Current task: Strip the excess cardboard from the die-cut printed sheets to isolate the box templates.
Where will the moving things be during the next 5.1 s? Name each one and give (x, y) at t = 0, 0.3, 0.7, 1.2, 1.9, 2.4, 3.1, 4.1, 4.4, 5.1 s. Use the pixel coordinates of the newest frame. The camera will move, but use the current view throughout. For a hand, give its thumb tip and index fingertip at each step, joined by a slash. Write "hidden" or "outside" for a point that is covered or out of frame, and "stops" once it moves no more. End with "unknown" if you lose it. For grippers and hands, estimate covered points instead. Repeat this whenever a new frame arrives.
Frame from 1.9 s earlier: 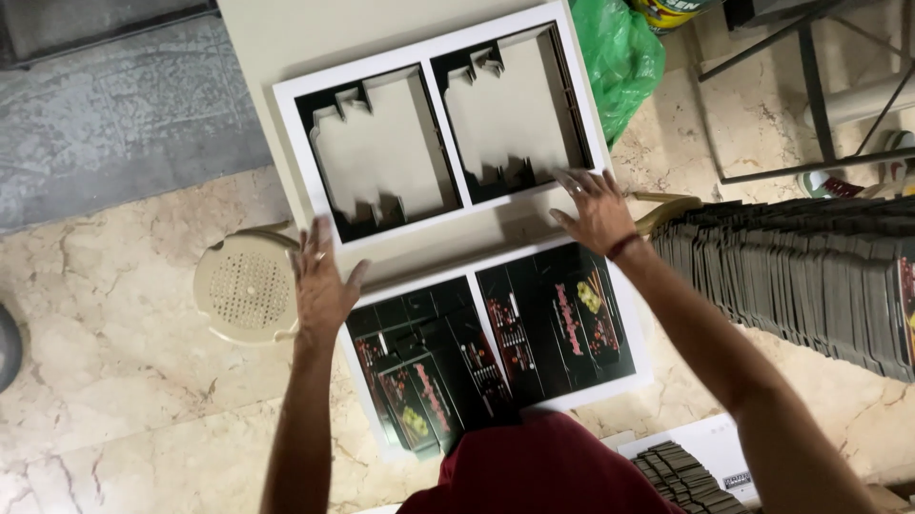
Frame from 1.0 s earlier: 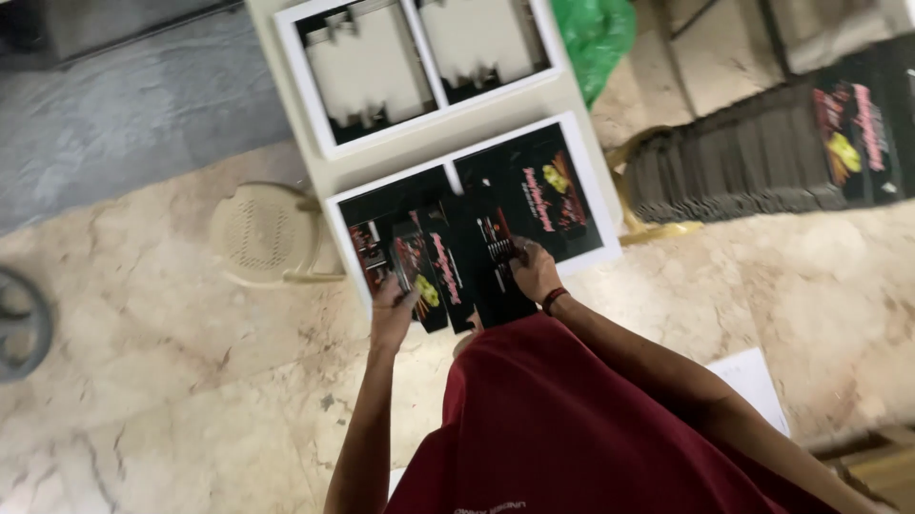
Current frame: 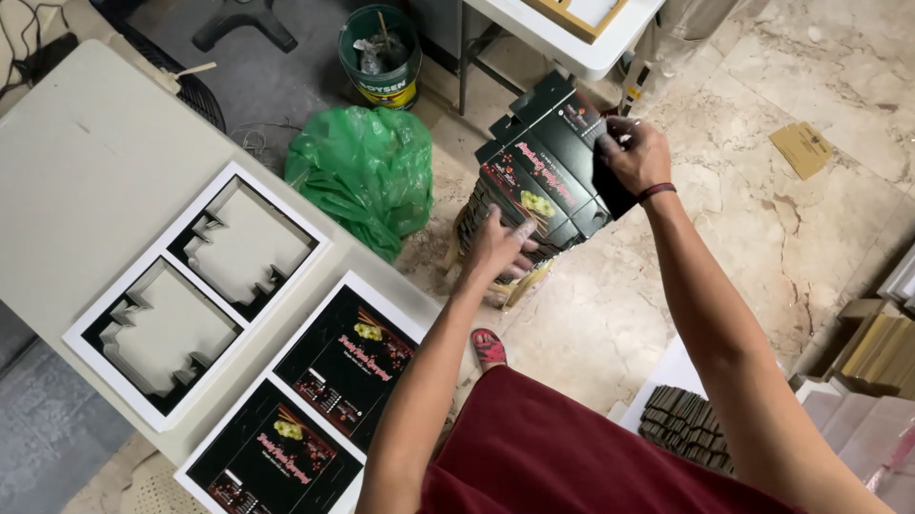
black printed box template bunch: (555, 161) (553, 160) (539, 165) hidden hidden hidden (523, 194) stops
batch of white-bordered die-cut printed sheets: (312, 414) (312, 414) (312, 414) (333, 404) (348, 398) (343, 397) (334, 399) (318, 409) (327, 421) (344, 428)
left hand: (532, 221)/(491, 208) (549, 225)/(529, 233) (474, 242)/(459, 260) (240, 479)/(194, 470) (221, 455)/(208, 447) (209, 457)/(207, 452) (198, 457)/(199, 452) outside outside outside
right hand: (598, 132)/(606, 118) (582, 120)/(589, 109) (566, 121)/(575, 117) (452, 353)/(456, 345) (452, 357)/(468, 342) (449, 356)/(464, 343) (435, 363)/(453, 350) (436, 350)/(461, 348) (452, 368)/(452, 400) (446, 391)/(456, 387)

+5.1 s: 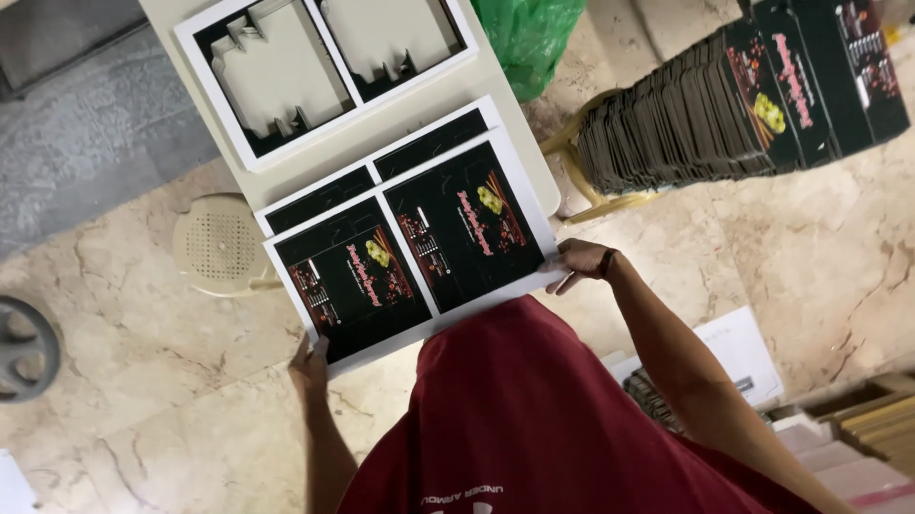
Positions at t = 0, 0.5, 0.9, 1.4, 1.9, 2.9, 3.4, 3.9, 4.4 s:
batch of white-bordered die-cut printed sheets: (407, 253) (402, 244) (401, 242) (404, 243) (402, 241) (404, 239) (401, 230) (407, 241) (415, 252)
left hand: (326, 336)/(307, 332) (516, 231)/(455, 196) (507, 232)/(457, 187) (489, 234)/(457, 179) (482, 225)/(486, 181) (429, 260)/(467, 217) (435, 253)/(480, 206) (456, 266)/(500, 229) (492, 267)/(511, 210)
right hand: (535, 264)/(538, 265) (514, 247)/(536, 248) (507, 236)/(528, 239) (497, 226)/(528, 219) (477, 176)/(503, 172) (496, 299)/(492, 302) (435, 299)/(428, 289) (472, 280)/(471, 292) (484, 275)/(482, 296)

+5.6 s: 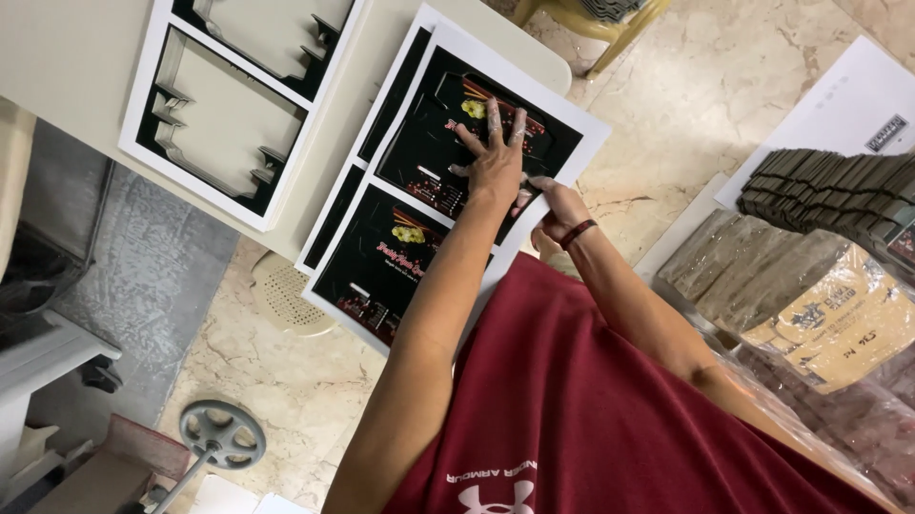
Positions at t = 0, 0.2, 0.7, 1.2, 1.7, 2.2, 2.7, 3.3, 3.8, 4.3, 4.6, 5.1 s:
left hand: (503, 173)/(520, 111) (512, 171)/(520, 109) (510, 164)/(514, 113) (358, 255)/(333, 241) (408, 310)/(380, 260) (438, 300)/(430, 246) (457, 301)/(451, 246) (474, 275)/(445, 223) (460, 295)/(478, 256) (457, 285)/(479, 253) (452, 283)/(472, 253) (455, 294)/(473, 260)
right hand: (530, 181)/(521, 184) (531, 182)/(533, 193) (527, 179)/(532, 190) (475, 317)/(484, 320) (448, 322)/(464, 318) (458, 320)/(458, 315) (469, 306)/(477, 302) (469, 297)/(474, 303) (465, 276)/(487, 274) (465, 274)/(492, 279) (458, 269)/(480, 270) (468, 280)/(481, 284)

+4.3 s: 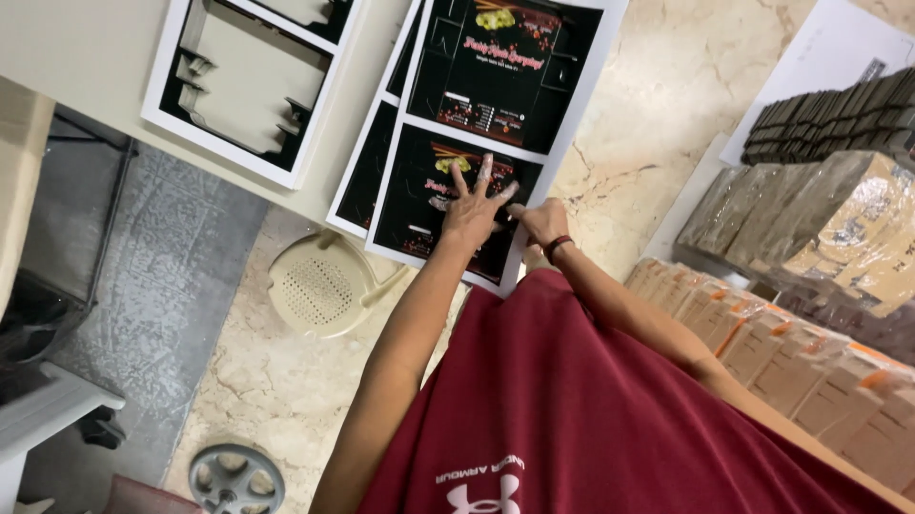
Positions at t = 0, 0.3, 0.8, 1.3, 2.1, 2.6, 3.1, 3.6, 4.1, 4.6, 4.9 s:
batch of white-bordered die-cut printed sheets: (475, 138) (465, 133) (479, 133) (500, 141) (469, 151) (460, 167) (463, 145) (468, 148) (476, 160) (469, 152) (468, 154)
left hand: (493, 222)/(512, 183) (487, 221)/(505, 186) (494, 226)/(508, 189) (450, 114)/(418, 94) (521, 222)/(530, 212) (555, 150)/(542, 124) (570, 70)/(500, 40) (552, 139)/(537, 57) (557, 127)/(548, 59) (531, 142)/(569, 88) (537, 135)/(567, 82)
right hand: (500, 208)/(526, 216) (492, 204)/(513, 209) (506, 207)/(518, 216) (554, 139)/(562, 151) (419, 102)/(415, 69) (596, 106)/(604, 113) (589, 92)/(628, 91) (547, 131)/(549, 151) (567, 146)/(565, 152) (554, 127)/(556, 142) (552, 125)/(556, 141)

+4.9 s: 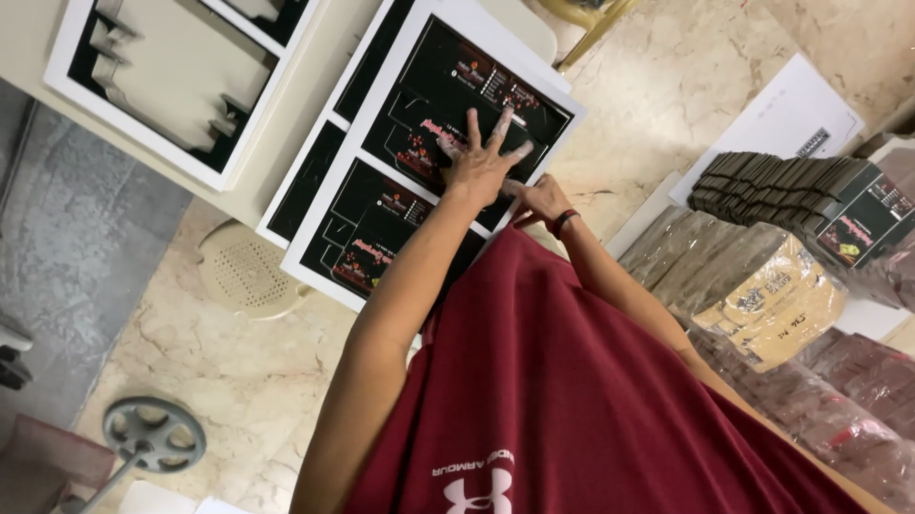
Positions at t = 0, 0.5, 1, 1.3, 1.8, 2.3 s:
batch of white-bordered die-cut printed sheets: (417, 190) (410, 174) (420, 182) (421, 176) (419, 164) (409, 157)
black printed box template bunch: hidden hidden (472, 120) (470, 110) (468, 101) (561, 59)
left hand: (489, 183)/(527, 138) (472, 173)/(499, 119) (482, 165)/(489, 119) (559, 174)/(542, 136) (551, 163)/(544, 142) (539, 156)/(531, 133)
right hand: (503, 181)/(506, 194) (486, 172)/(493, 170) (526, 159)/(532, 173) (571, 120)/(571, 121) (537, 115)/(530, 122) (609, 48)/(608, 65)

